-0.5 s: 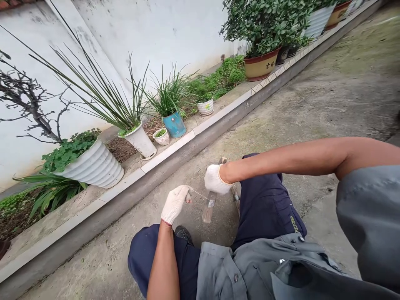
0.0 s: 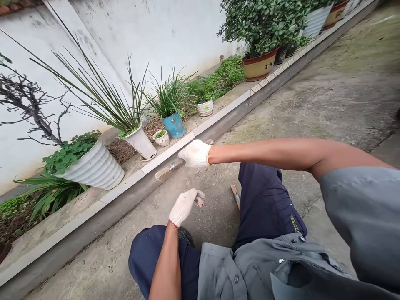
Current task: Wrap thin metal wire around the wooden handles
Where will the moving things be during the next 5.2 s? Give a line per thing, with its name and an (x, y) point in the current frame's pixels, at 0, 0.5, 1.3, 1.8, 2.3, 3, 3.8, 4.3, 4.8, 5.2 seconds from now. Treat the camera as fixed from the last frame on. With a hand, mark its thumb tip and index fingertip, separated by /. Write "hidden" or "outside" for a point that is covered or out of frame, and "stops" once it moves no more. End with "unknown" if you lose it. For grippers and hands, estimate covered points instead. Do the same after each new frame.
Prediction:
wooden handle wrapped with wire: (213, 189) (211, 187) (206, 163) (189, 181) (194, 156) (193, 153) (191, 154) (201, 171) (191, 155) (201, 168)
thin metal wire: (187, 181) (197, 194) hidden hidden hidden hidden (189, 167) (189, 177) (186, 166) (190, 176)
left hand: (196, 189)/(204, 198) (191, 191)/(192, 200) (193, 192)/(198, 199) (195, 190)/(201, 199) (187, 181)/(191, 187) (194, 173)/(197, 179) (201, 176)/(205, 182) (183, 175)/(186, 180) (197, 175)/(201, 180) (185, 175)/(187, 181)

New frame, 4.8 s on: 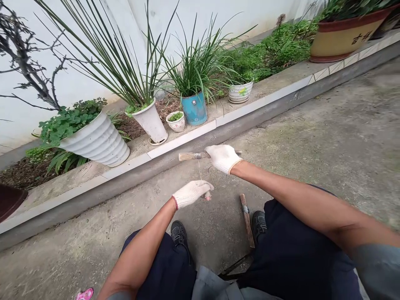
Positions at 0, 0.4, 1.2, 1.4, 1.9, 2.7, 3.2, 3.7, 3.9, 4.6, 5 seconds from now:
wooden handle wrapped with wire: (208, 155) (217, 173) (221, 166) (214, 182) (216, 158) (208, 151) (219, 181) (210, 156) (222, 168) (209, 157) (222, 191)
thin metal wire: (199, 169) (201, 182) (200, 182) (199, 182) (200, 177) (201, 168) (200, 184) (203, 174) (204, 175) (204, 179) (205, 193)
left hand: (211, 187)/(214, 192) (195, 180)/(196, 187) (202, 185)/(204, 191) (195, 177)/(195, 185) (213, 191)/(215, 196) (212, 190)/(217, 196) (190, 181)/(191, 187) (213, 193)/(217, 200) (207, 190)/(210, 195) (215, 196)/(219, 201) (195, 189)/(197, 195)
right hand: (212, 157)/(211, 157) (222, 172)/(220, 173) (222, 167)/(224, 168) (220, 179)/(218, 182) (218, 159)/(217, 160) (207, 158)/(209, 155) (228, 182)/(224, 182) (215, 158)/(213, 158) (224, 167)/(224, 168) (213, 161)/(212, 160) (233, 189)/(230, 190)

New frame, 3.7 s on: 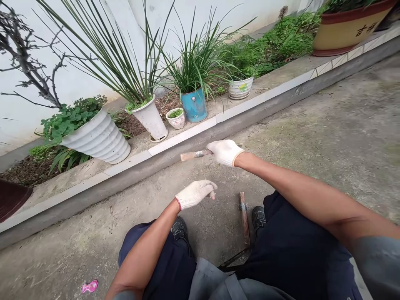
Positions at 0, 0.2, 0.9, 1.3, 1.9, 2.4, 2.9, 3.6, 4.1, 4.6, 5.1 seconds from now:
wooden handle wrapped with wire: (209, 152) (221, 163) (208, 153) (220, 185) (204, 157) (206, 166) (209, 176) (214, 207) (212, 173) (234, 208) (204, 210)
thin metal wire: (202, 169) (203, 170) (203, 174) (204, 187) (198, 170) (204, 198) (201, 198) (204, 198) (206, 198) (214, 212) hidden
left hand: (212, 187)/(216, 194) (206, 184)/(210, 190) (214, 190)/(217, 195) (195, 184)/(196, 190) (206, 186)/(212, 191) (195, 195)/(200, 197) (204, 210)/(209, 214) (202, 207)/(207, 210) (210, 216)/(215, 221) (202, 213)/(206, 211) (207, 230)/(212, 231)
right hand: (214, 154)/(212, 154) (223, 162)/(223, 163) (212, 156)/(211, 155) (231, 183)/(229, 184) (207, 161)/(207, 160) unknown

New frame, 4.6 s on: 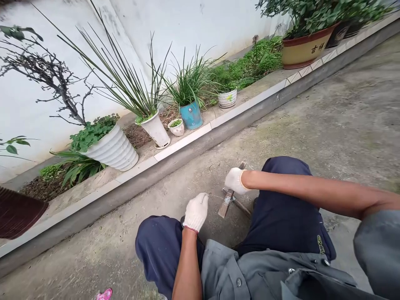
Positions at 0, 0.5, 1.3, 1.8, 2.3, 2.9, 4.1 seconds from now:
wooden handle wrapped with wire: (232, 190) (206, 185) (221, 210) (211, 157) (212, 173) hidden (213, 169)
thin metal wire: (216, 196) hidden hidden hidden (199, 173) hidden (202, 169)
left hand: (206, 197)/(209, 197) (211, 207)/(216, 210) (212, 199)/(218, 204) (206, 189)/(207, 198) (196, 168)/(196, 174) (206, 171)/(208, 177) (196, 173)/(197, 177)
right hand: (232, 190)/(231, 188) (204, 197)/(207, 195) (232, 213)/(230, 211) (213, 159)/(209, 158) (216, 175)/(218, 170) unknown

